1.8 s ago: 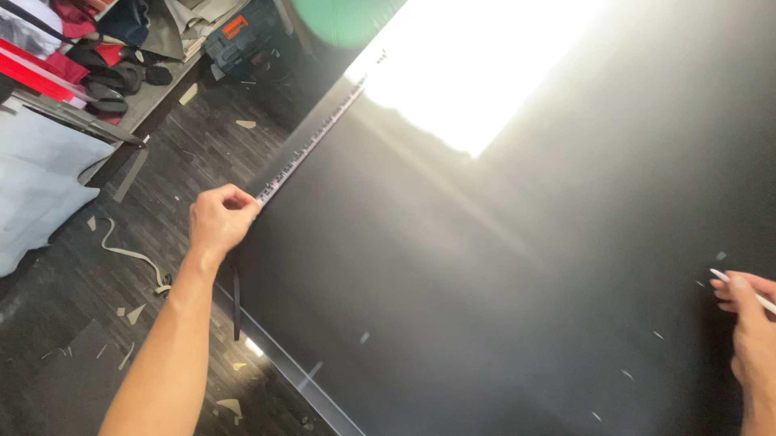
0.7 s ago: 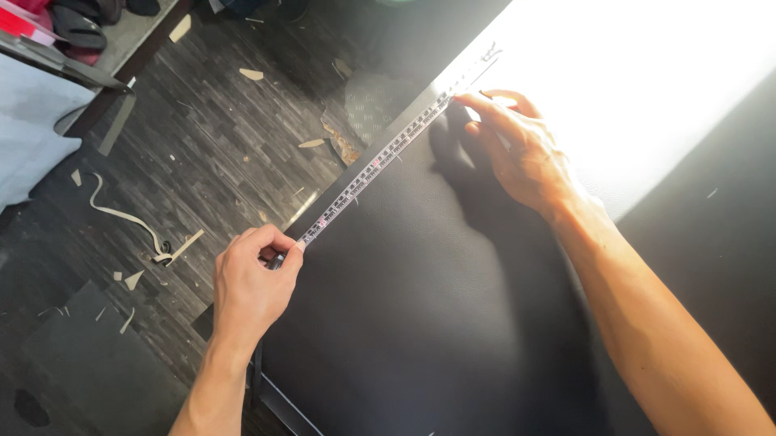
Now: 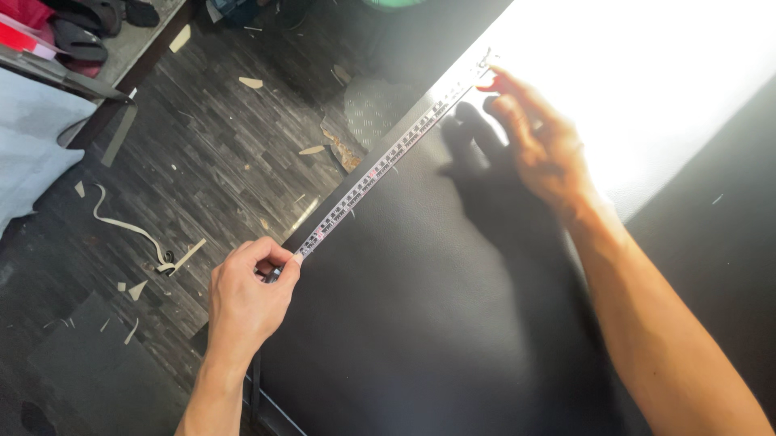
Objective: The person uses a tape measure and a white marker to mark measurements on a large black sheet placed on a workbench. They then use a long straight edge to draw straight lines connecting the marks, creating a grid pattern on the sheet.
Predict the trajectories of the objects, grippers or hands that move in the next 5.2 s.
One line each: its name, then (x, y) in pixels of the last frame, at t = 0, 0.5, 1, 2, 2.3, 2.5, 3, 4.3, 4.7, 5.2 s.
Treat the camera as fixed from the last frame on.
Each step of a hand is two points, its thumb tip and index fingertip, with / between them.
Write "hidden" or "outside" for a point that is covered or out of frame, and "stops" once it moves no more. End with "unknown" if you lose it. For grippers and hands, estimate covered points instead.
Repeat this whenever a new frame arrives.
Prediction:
black tape measure with wrist strap: (369, 180) (366, 177) (361, 174) (364, 164) (505, 294) outside outside outside stops
white marker pencil: (515, 99) (534, 56) (532, 50) outside outside outside outside outside outside outside
left hand: (298, 259)/(286, 262) (295, 256)/(283, 259) (295, 254)/(285, 259) (300, 232)/(291, 236) (419, 349)/(409, 344) outside outside outside outside outside
right hand: (504, 106)/(495, 76) (531, 64)/(513, 48) (532, 67)/(514, 55) outside/(765, 434) outside outside outside outside outside outside

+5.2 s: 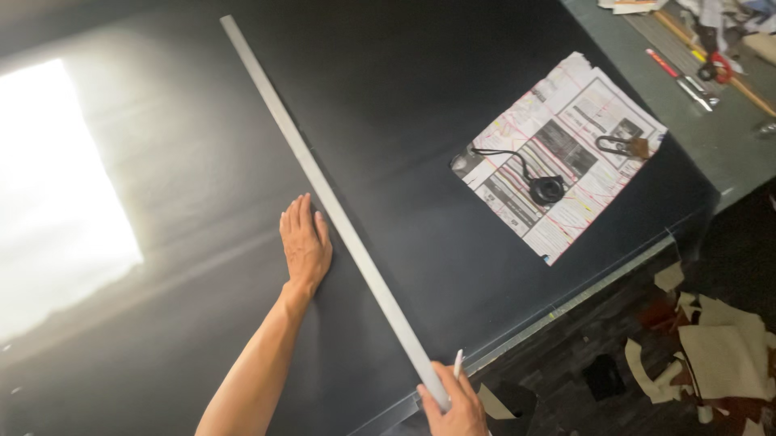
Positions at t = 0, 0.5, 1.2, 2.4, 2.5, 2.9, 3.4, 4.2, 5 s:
white marker pencil: (458, 363) (447, 386) (446, 373) (455, 372) (455, 370) (457, 361) (467, 353) (404, 284) (306, 154)
long metal straight edge: (333, 208) (327, 220) (344, 232) (350, 240) (349, 234) (339, 206) (340, 204) (358, 231) (334, 205)
left hand: (321, 214)/(308, 194) (336, 217)/(309, 194) (340, 213)/(318, 189) (343, 218)/(323, 195) (343, 217)/(323, 194) (344, 203)/(322, 180) (348, 196)/(323, 171) (362, 254)/(324, 191) (353, 253)/(314, 193)
right hand: (424, 390)/(435, 363) (418, 400)/(425, 374) (416, 382)/(421, 358) (421, 388)/(426, 364) (420, 385)/(426, 362) (424, 377)/(428, 356) (440, 366)/(440, 346) (404, 288)/(398, 272) (297, 151)/(297, 151)

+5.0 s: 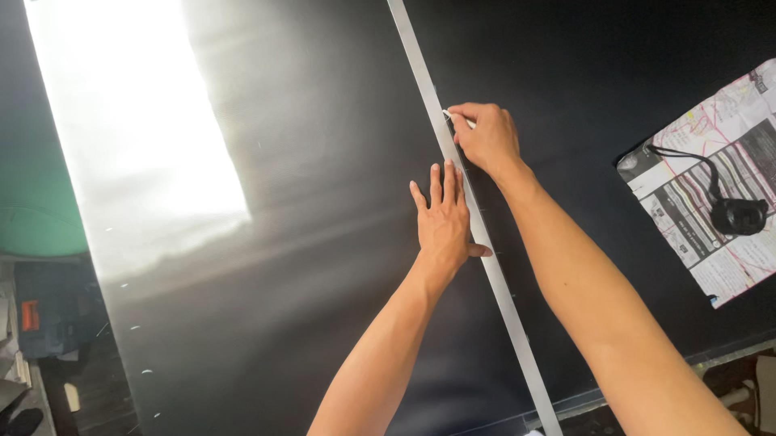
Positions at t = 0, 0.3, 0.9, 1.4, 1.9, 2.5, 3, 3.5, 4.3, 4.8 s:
white marker pencil: (461, 119) (537, 338) (527, 413) outside outside outside outside outside (494, 397) (452, 331)
long metal straight edge: (463, 188) (456, 204) (440, 232) (444, 260) (448, 273) (429, 242) (431, 259) (426, 257) (397, 206) (386, 198)
left hand: (484, 262)/(453, 173) (472, 267)/(442, 177) (459, 273)/(420, 190) (442, 266)/(410, 192) (444, 266)/(416, 189) (438, 263)/(407, 182) (433, 260)/(403, 179) (426, 261)/(395, 182) (415, 258)/(386, 175) (408, 257)/(377, 177)
right hand: (453, 112)/(447, 109) (528, 334)/(520, 320) outside/(515, 420) outside outside outside/(498, 435) outside/(494, 429) outside/(491, 430) (484, 418)/(481, 394) (452, 343)/(449, 316)

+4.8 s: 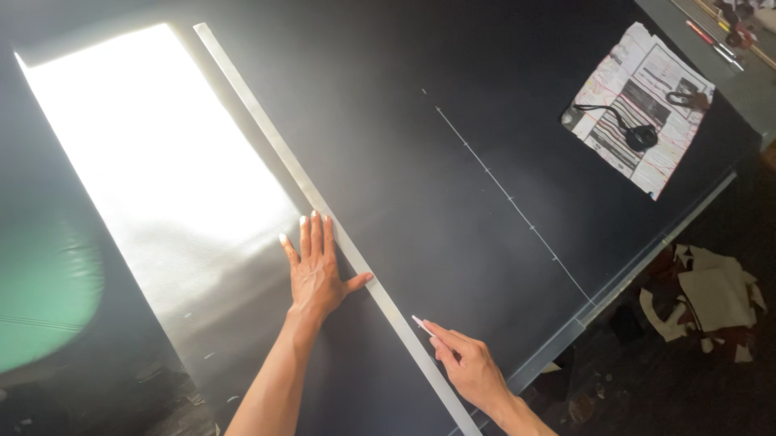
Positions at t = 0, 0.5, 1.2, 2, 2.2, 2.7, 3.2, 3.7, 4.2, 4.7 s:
white marker pencil: (430, 332) (345, 234) (333, 236) outside (536, 426) (532, 169) (469, 117) (482, 120) (481, 134) (485, 143)
long metal straight edge: (336, 235) (327, 243) (343, 262) (330, 267) (339, 255) (332, 292) (333, 276) (350, 245) (350, 253) (354, 254)
left hand: (372, 281)/(323, 220) (367, 292)/(313, 232) (375, 301)/(319, 241) (371, 324)/(321, 272) (351, 319)/(300, 286) (259, 333)/(252, 320) (266, 369)/(239, 379) (256, 316)/(213, 352) (255, 326)/(209, 358) (256, 324)/(210, 354)
right hand: (434, 342)/(423, 319) (350, 239)/(343, 224) (339, 237)/(334, 230) outside/(463, 435) (500, 415)/(508, 409) (541, 209)/(533, 185) (490, 154)/(475, 133) (500, 151)/(492, 143) (493, 160)/(482, 152) (496, 169)/(488, 162)

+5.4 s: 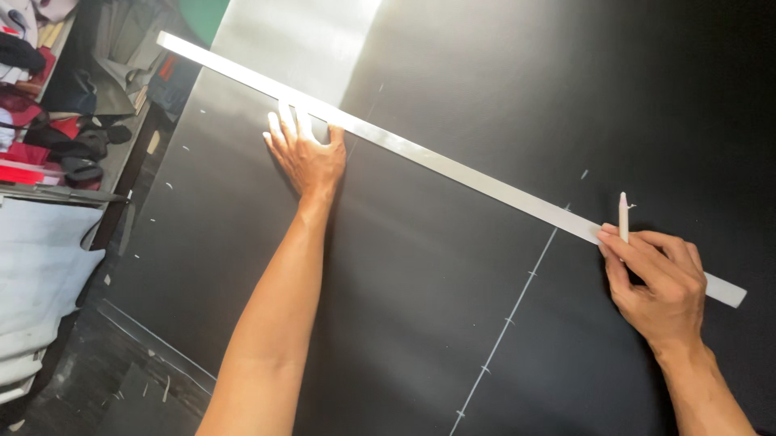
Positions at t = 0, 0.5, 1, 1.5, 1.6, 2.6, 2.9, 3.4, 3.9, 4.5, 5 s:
white marker pencil: (623, 218) (625, 223) (628, 223) (626, 215) (627, 214) (431, 140) (323, 97) (383, 118) (652, 170) (637, 220) (645, 226)
long metal straight edge: (439, 163) (438, 166) (438, 164) (428, 160) (428, 159) (407, 147) (413, 153) (421, 149) (430, 137) (440, 172) (447, 167)
left hand: (334, 122)/(295, 104) (336, 126)/(300, 107) (339, 126)/(304, 109) (377, 138)/(305, 117) (379, 142)/(306, 119) (390, 142)/(322, 131) (389, 152)/(311, 121) (401, 143)/(341, 136) (400, 131)/(321, 115) (385, 156)/(312, 129) (396, 149)/(322, 118)
right hand: (602, 249)/(605, 233) (605, 252)/(606, 237) (609, 255)/(610, 238) (607, 247)/(608, 229) (606, 247)/(607, 226) (438, 132)/(430, 131) (319, 105)/(320, 90) (416, 122)/(403, 113) (656, 200)/(637, 183) (628, 248)/(635, 230) (635, 253)/(639, 240)

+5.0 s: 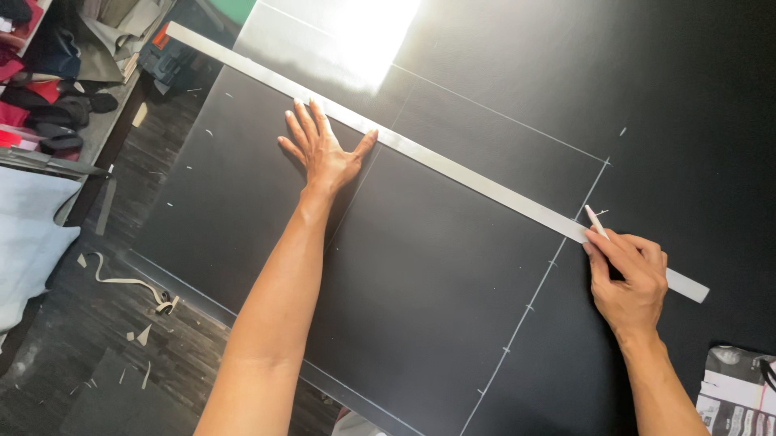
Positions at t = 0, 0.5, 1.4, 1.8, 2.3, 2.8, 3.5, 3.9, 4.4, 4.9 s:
white marker pencil: (597, 223) (589, 212) (595, 213) (609, 216) (602, 213) (415, 142) (460, 140) (633, 188) (621, 213) (614, 212)
long metal straight edge: (424, 156) (405, 150) (415, 157) (410, 154) (399, 149) (422, 161) (416, 139) (399, 139) (441, 171) (410, 157)
left hand: (378, 136)/(308, 99) (378, 147)/(294, 109) (385, 151)/(300, 112) (393, 151)/(308, 112) (393, 150)/(306, 114) (406, 160)/(321, 124) (411, 144)/(327, 111) (376, 147)/(297, 107) (358, 147)/(294, 117) (367, 151)/(298, 119)
right hand: (587, 247)/(591, 235) (580, 236)/(583, 221) (588, 237)/(590, 225) (620, 227)/(615, 208) (621, 223)/(609, 208) (447, 157)/(423, 139) (498, 149)/(469, 137) (643, 223)/(628, 198) (604, 243)/(613, 222) (597, 241)/(606, 221)

